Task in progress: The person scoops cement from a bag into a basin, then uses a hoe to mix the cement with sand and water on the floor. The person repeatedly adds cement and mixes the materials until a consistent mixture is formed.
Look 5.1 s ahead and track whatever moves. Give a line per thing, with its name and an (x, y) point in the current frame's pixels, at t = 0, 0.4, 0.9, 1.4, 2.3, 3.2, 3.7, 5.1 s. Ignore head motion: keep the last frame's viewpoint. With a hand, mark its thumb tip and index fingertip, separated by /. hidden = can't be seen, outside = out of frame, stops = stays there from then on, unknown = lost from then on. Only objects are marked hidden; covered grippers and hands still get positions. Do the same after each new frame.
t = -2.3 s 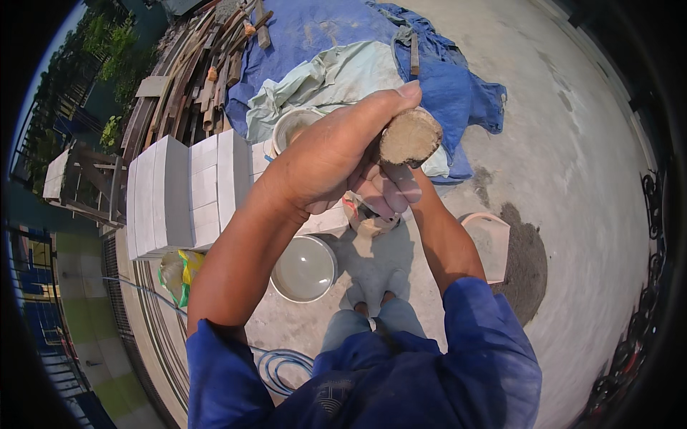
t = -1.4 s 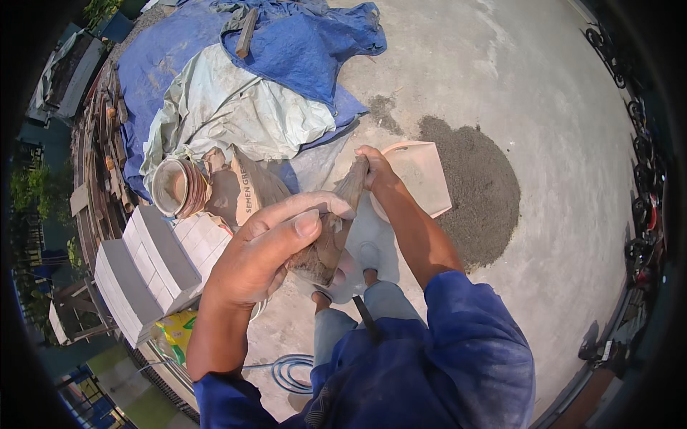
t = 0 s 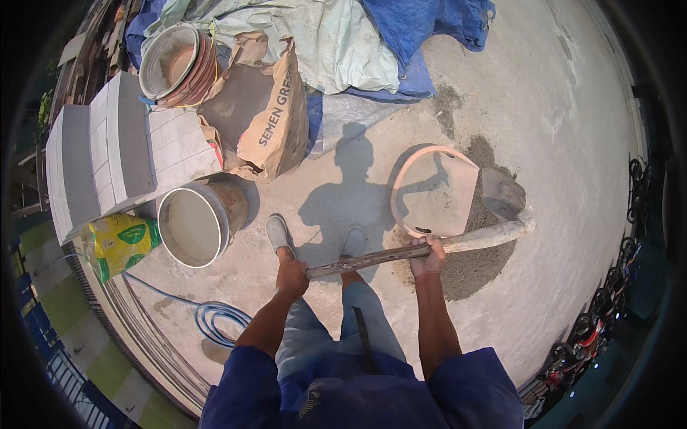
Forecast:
wooden-handled hoe: (435, 248) (352, 226) (294, 197) (291, 158) (280, 192) (228, 202) (201, 187) (599, 292)
left hand: (304, 272)/(304, 271) (265, 300)/(261, 301) (268, 307)/(263, 303) (273, 264)/(270, 261) (274, 315)/(272, 313) (173, 353)/(188, 313) (39, 240)/(81, 219) unknown
right hand: (429, 238)/(431, 239) (284, 244)/(291, 241) (250, 215)/(259, 209) (260, 166)/(263, 165) (271, 178)/(274, 180) (261, 161)/(263, 166) (256, 118)/(258, 123) (490, 146)/(465, 124)

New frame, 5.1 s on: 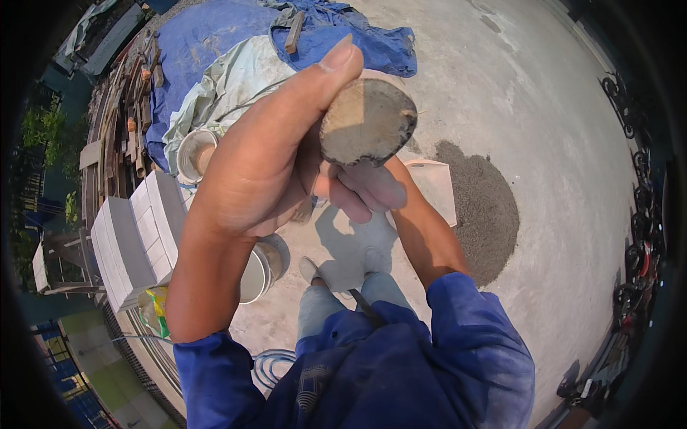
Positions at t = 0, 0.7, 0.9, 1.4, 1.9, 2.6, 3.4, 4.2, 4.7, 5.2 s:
wooden-handled hoe: (368, 134) (409, 227) (411, 226) (416, 223) (424, 223) (296, 218) (293, 217) (287, 230) (274, 233) (249, 215)
left hand: (325, 49)/(392, 104) (359, 303)/(358, 291) (354, 295)/(353, 286) (346, 281)/(348, 278) (340, 279)/(340, 277) (298, 324)/(294, 323) (302, 296)/(298, 295) (296, 313)/(295, 317) (273, 308)/(273, 306) (194, 265)/(204, 245)
right hand: (360, 130)/(351, 128) (409, 221)/(410, 223) (411, 219)/(411, 221) (418, 213)/(418, 217) (441, 202)/(439, 207) (273, 224)/(275, 224) (281, 205)/(281, 206) (285, 216)/(287, 218) (282, 214)/(285, 216) (272, 193)/(275, 194)

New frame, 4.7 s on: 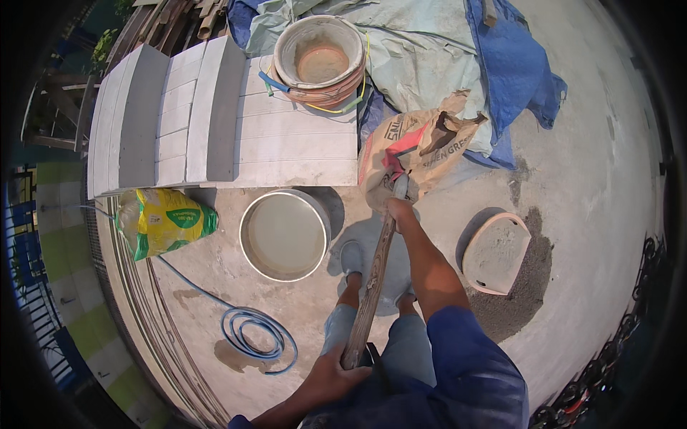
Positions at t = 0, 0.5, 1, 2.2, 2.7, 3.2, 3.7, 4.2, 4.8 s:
wooden-handled hoe: (385, 236) (409, 228) (458, 189) (542, 294) (492, 292) (504, 296) (501, 305) (439, 243) (396, 218)
left hand: (371, 369)/(352, 348) (404, 416)/(424, 357) unknown
right hand: (386, 200)/(387, 205) (403, 177)/(403, 179) (425, 142)/(425, 144) (528, 260)/(527, 262) (493, 281)/(493, 283) (513, 284)/(510, 288) (511, 292)/(509, 295) (418, 263)/(423, 260) (384, 212)/(387, 212)

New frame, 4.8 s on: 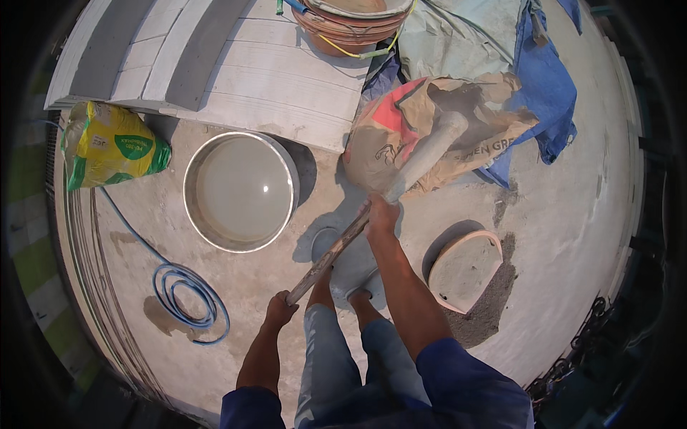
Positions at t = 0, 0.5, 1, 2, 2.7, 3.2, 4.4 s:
wooden-handled hoe: (381, 202) (373, 201) (378, 200) (388, 232) (481, 244) (642, 193) (503, 328)
left hand: (298, 308)/(291, 300) (318, 314)/(311, 309) (322, 331)/(311, 323) outside/(330, 397) unknown
right hand: (372, 192)/(376, 193) (375, 175)/(373, 178) (380, 175)/(378, 177) (373, 183)/(372, 188) (437, 148)/(436, 152) (510, 111)/(499, 111) (494, 289)/(491, 289)

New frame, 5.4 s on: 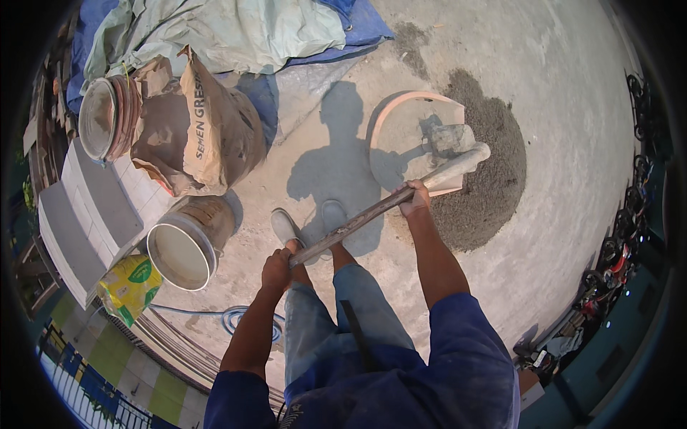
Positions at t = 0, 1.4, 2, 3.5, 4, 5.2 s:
wooden-handled hoe: (403, 195) (370, 241) (317, 222) hidden (355, 166) (355, 166)
left hand: (287, 266)/(288, 259) (280, 343)/(272, 336) (264, 336)/(255, 330) (350, 81)/(333, 84) (415, 79)/(402, 77) (421, 104)/(406, 111)
right hand: (409, 180)/(409, 182) (353, 242)/(354, 246) (317, 240)/(317, 237) (467, 272)/(459, 267) (406, 212)/(393, 212) (416, 192)/(405, 195)

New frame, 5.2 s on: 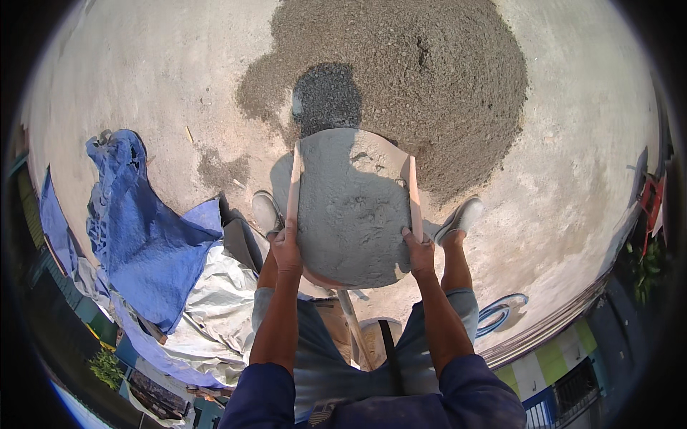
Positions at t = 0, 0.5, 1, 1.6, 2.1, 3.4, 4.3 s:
peach plastic scoop-shaped basin: (353, 210) (421, 176) (428, 117) (461, 123) (506, 133) (580, 168) hidden
left hand: (287, 220)/(299, 231) (325, 140)/(337, 148) (339, 85)/(347, 93) (355, 80)/(364, 95) (371, 93)/(379, 104) (428, 157)/(438, 165) unknown
right hand: (405, 230)/(407, 234) (514, 170)/(487, 178) (518, 137)/(498, 142) (515, 196)/(516, 188) (587, 193)/(585, 175) unknown

